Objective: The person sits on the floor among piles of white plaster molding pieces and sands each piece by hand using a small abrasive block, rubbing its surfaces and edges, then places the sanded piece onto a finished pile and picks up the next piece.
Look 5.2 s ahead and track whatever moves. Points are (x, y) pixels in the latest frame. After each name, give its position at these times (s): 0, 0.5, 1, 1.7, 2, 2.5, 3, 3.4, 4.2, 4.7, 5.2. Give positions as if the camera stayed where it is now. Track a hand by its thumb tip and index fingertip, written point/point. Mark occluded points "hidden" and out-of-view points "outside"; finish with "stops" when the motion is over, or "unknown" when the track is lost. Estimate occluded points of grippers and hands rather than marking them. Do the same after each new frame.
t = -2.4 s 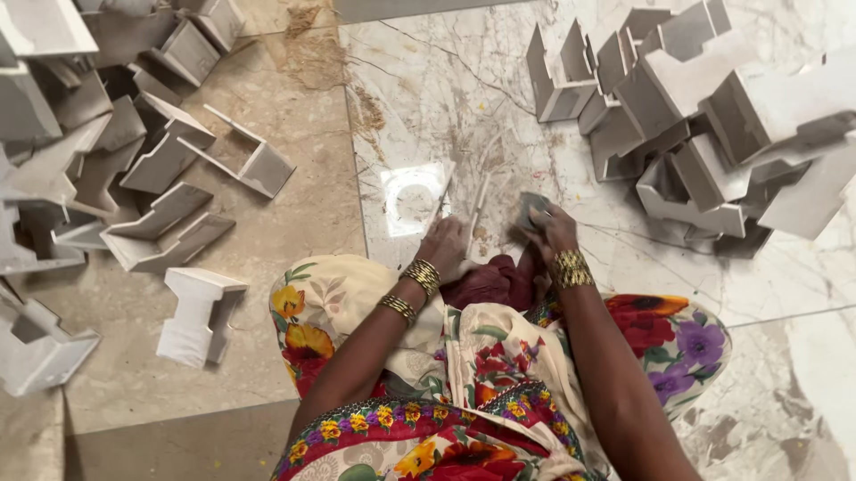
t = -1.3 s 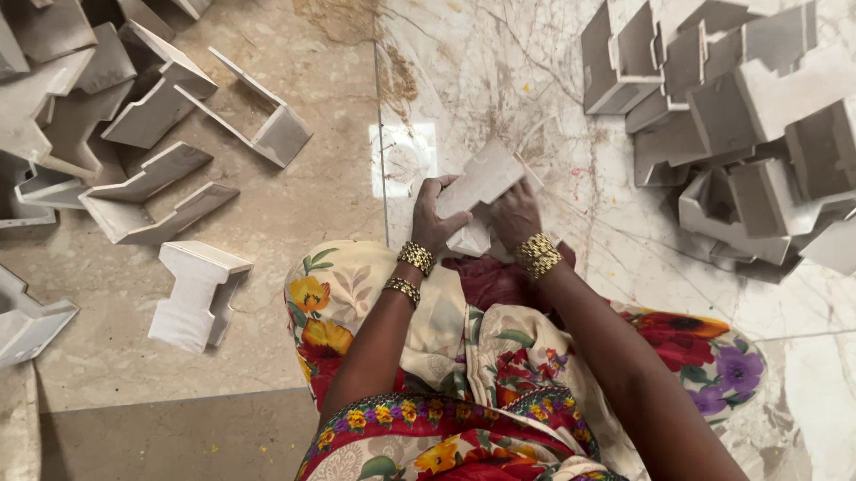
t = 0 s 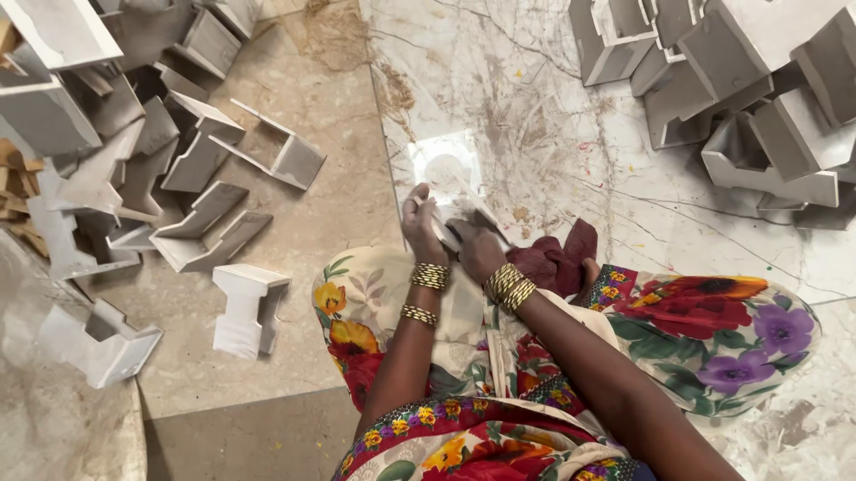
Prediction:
dark abrasive sanding block: (464, 224) (473, 222) (481, 218) (569, 214) (577, 200) (548, 189) (530, 186) (566, 172) (544, 198) (527, 188) (696, 147)
white U-shaped plaster piece: (457, 218) (472, 209) (484, 199) (486, 170) (494, 178) (498, 193) (502, 183) (493, 171) (380, 186) (259, 180) (256, 178)
left hand: (426, 194)/(423, 179) (413, 198)/(411, 181) (428, 180)/(426, 165) (509, 200)/(500, 187) (473, 164)/(428, 145) (482, 169)/(442, 142) (493, 178)/(469, 149) (486, 191)/(475, 167) (328, 189)/(342, 185) (268, 154)/(219, 188) (412, 129)/(364, 109)
right hand: (446, 233)/(447, 219) (443, 232)/(430, 201) (495, 226)/(483, 211) (592, 205)/(587, 184) (576, 196)/(577, 180) (544, 180)/(544, 173) (533, 186)/(524, 176) (563, 178)/(562, 165) (542, 191)/(541, 182) (544, 186)/(544, 177) (697, 143)/(693, 137)

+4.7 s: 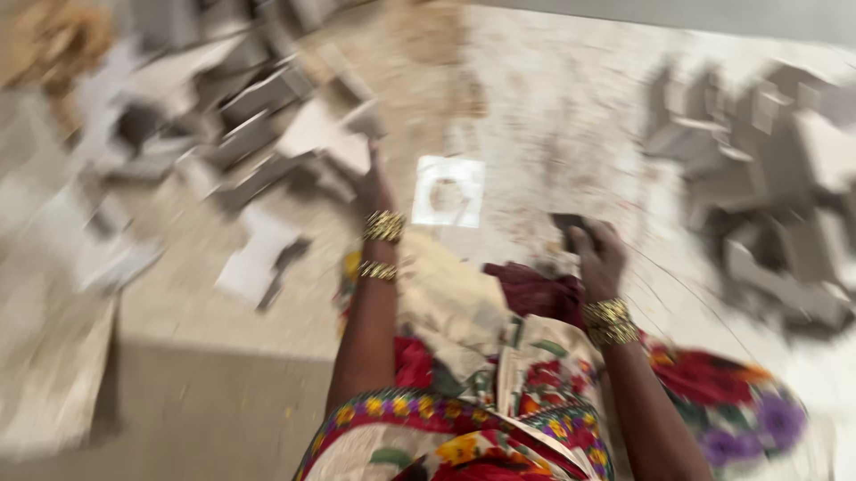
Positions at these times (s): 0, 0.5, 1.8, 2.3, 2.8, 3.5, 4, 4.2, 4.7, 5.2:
dark abrasive sanding block: (568, 230) (733, 241) (686, 236) (655, 254) (625, 231) (591, 231) hidden hidden hidden (595, 250)
white U-shaped plaster piece: hidden hidden (725, 109) (502, 185) (488, 193) (488, 193) (488, 193) (488, 193) (488, 193) (483, 186)
white U-shaped plaster piece: hidden hidden hidden (607, 186) (607, 186) (674, 95) (785, 187) stops
white U-shaped plaster piece: hidden hidden hidden (666, 185) (666, 185) (666, 185) (666, 185) (663, 186) (683, 208) (683, 208)
left hand: (349, 118)/(288, 134) (482, 143)/(445, 109) (725, 165)/(691, 126) (523, 194)/(509, 186) (590, 179)/(576, 137) (670, 139)/(643, 113) (706, 136)/(650, 111) (692, 152)/(629, 150) (697, 181)/(682, 166) (467, 181)/(453, 134)
right hand: (586, 233)/(587, 225) (737, 237)/(732, 231) (691, 224)/(688, 232) (659, 239)/(656, 234) (648, 226)/(637, 218) (596, 236)/(592, 227) (587, 246)/(591, 239) (594, 245)/(600, 240) (627, 241)/(625, 226) (591, 245)/(592, 234)

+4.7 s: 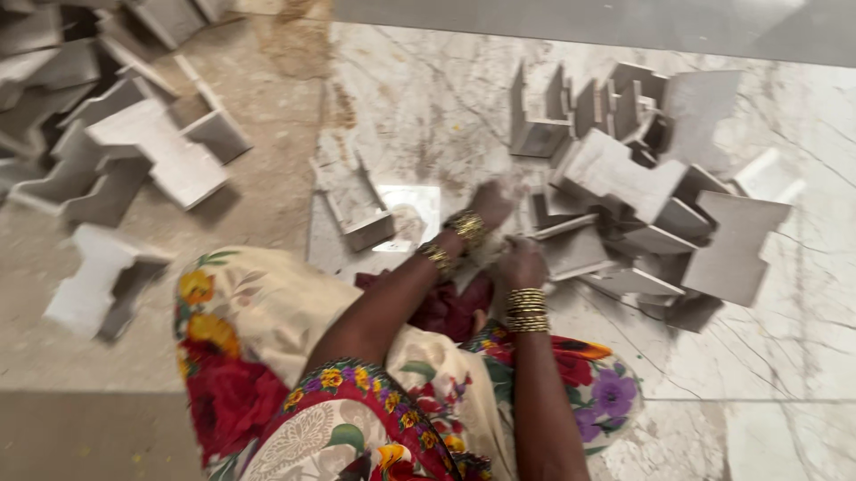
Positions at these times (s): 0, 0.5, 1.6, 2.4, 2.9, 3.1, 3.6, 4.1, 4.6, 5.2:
dark abrasive sanding block: hidden (471, 254) (395, 247) (379, 193) (387, 188) (399, 145) (379, 163) (413, 251) (466, 257) (415, 253)
white U-shaped plaster piece: (353, 202) (348, 196) (423, 224) (411, 186) (416, 187) (417, 201) (420, 201) (428, 198) (389, 215) (398, 208)
left hand: (541, 175)/(534, 163) (325, 190)/(299, 143) (385, 217)/(404, 208) (403, 233)/(404, 218) (404, 235)/(400, 208) (411, 240)/(399, 213) (410, 244)/(402, 220) (407, 237)/(403, 221) (392, 225)/(376, 191) (398, 223)/(366, 187)
right hand: (502, 243)/(501, 228) (466, 249)/(468, 238) (407, 253)/(399, 227) (392, 199)/(378, 173) (388, 207)/(377, 173) (400, 161)/(388, 139) (386, 172)/(363, 145) (433, 268)/(410, 236) (472, 261)/(476, 240) (413, 241)/(410, 226)

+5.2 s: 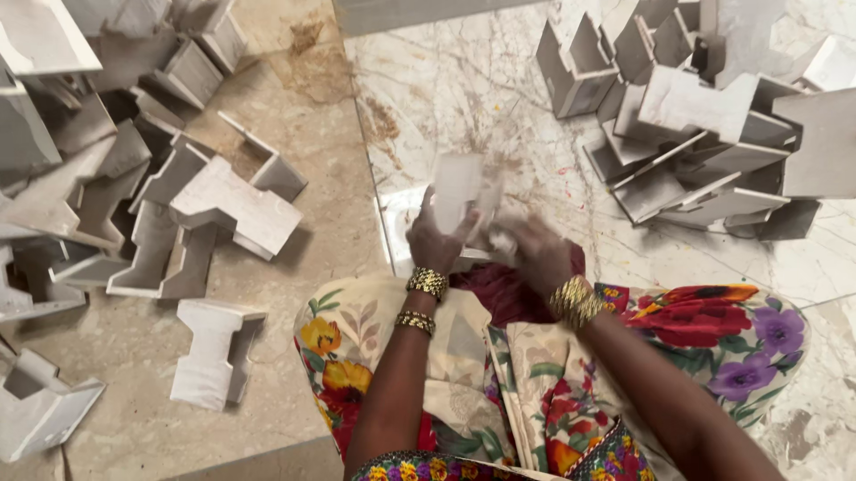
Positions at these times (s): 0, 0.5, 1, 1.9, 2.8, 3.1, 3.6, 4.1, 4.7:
dark abrasive sanding block: (502, 238) (512, 223) (522, 207) (525, 215) (419, 197) (489, 195) (519, 200) (423, 216) (440, 195)
white U-shaped plaster piece: (464, 200) (494, 216) (490, 214) (447, 189) (444, 192) (456, 188) (468, 181) (468, 184) (522, 198)
left hand: (478, 213)/(431, 189) (495, 238)/(460, 194) (495, 234)/(461, 189) (448, 207)/(422, 187) (488, 234)/(461, 222) (492, 238)/(475, 211) (482, 227)/(467, 199) (426, 208)/(430, 207) (437, 204)/(441, 203)
right hand: (496, 226)/(489, 213) (486, 255)/(479, 238) (541, 226)/(514, 203) (527, 225)/(511, 210) (444, 206)/(413, 197) (495, 222)/(475, 196) (518, 209)/(515, 191) (476, 216)/(495, 175) (562, 191)/(536, 188)

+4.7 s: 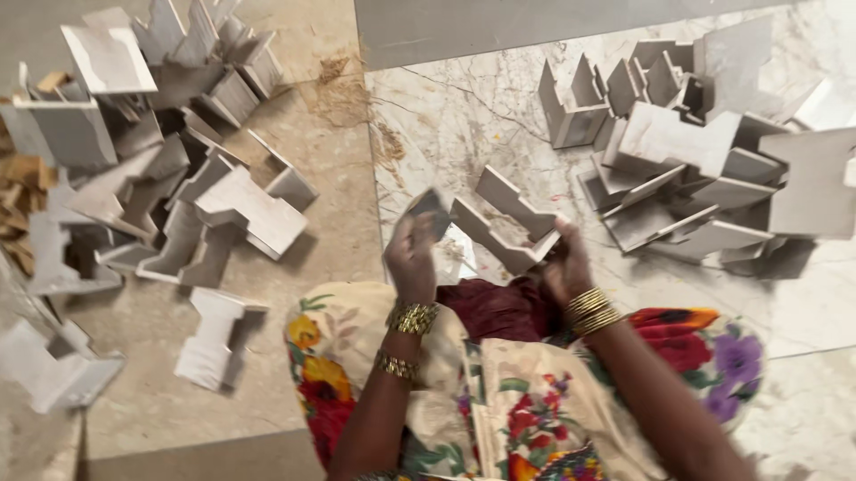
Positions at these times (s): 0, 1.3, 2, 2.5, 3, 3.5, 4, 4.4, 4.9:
dark abrasive sanding block: (428, 214) hidden (559, 226) (439, 231) (438, 219) (413, 222) (374, 223) (431, 173) (484, 171)
white U-shaped plaster piece: (507, 222) (498, 209) (520, 193) (542, 219) (522, 227) (463, 206) stops
left hand: (424, 222)/(430, 222) (530, 238)/(531, 233) (549, 225)/(561, 222) (434, 239)/(423, 213) (430, 228)/(420, 210) (408, 226)/(398, 213) (366, 232)/(351, 214) (423, 186)/(415, 167) (448, 212)/(430, 206)
right hand: (549, 217)/(529, 214) (552, 214)/(527, 202) (594, 201)/(559, 183) (597, 211)/(551, 179) (565, 210)/(543, 190) (491, 202)/(485, 212) (592, 192)/(588, 179) (625, 186)/(620, 131) (491, 178)/(492, 169)

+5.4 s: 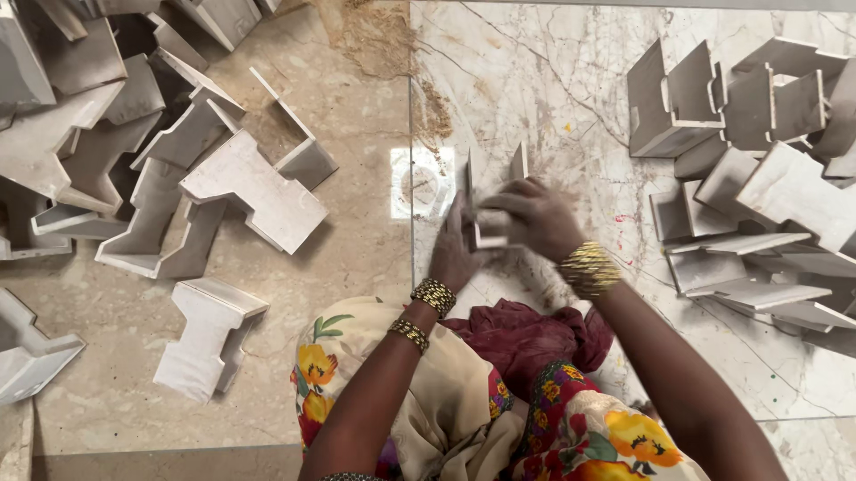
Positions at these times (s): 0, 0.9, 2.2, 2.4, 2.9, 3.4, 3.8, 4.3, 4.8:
dark abrasive sanding block: (492, 216) (507, 214) (562, 221) (615, 203) (514, 243) (468, 260) (476, 257) (480, 259) (494, 244)
white U-shaped plaster piece: (496, 200) (468, 191) (511, 203) (516, 233) (502, 237) (508, 256) (527, 251) (532, 253) (521, 240)
left hand: (507, 250)/(461, 189) (481, 234)/(467, 228) (494, 250)/(505, 228) (498, 268)/(513, 260) (474, 226)/(442, 215) (455, 229)/(459, 225) (446, 220)/(484, 223) (453, 231)/(486, 204) (479, 234)/(471, 200)
right hand: (499, 212)/(495, 197) (525, 218)/(505, 207) (572, 225)/(556, 208) (606, 217)/(599, 207) (521, 237)/(510, 236) (482, 276)/(461, 260) (487, 261)/(474, 248) (482, 256)/(475, 240) (494, 246)/(491, 230)

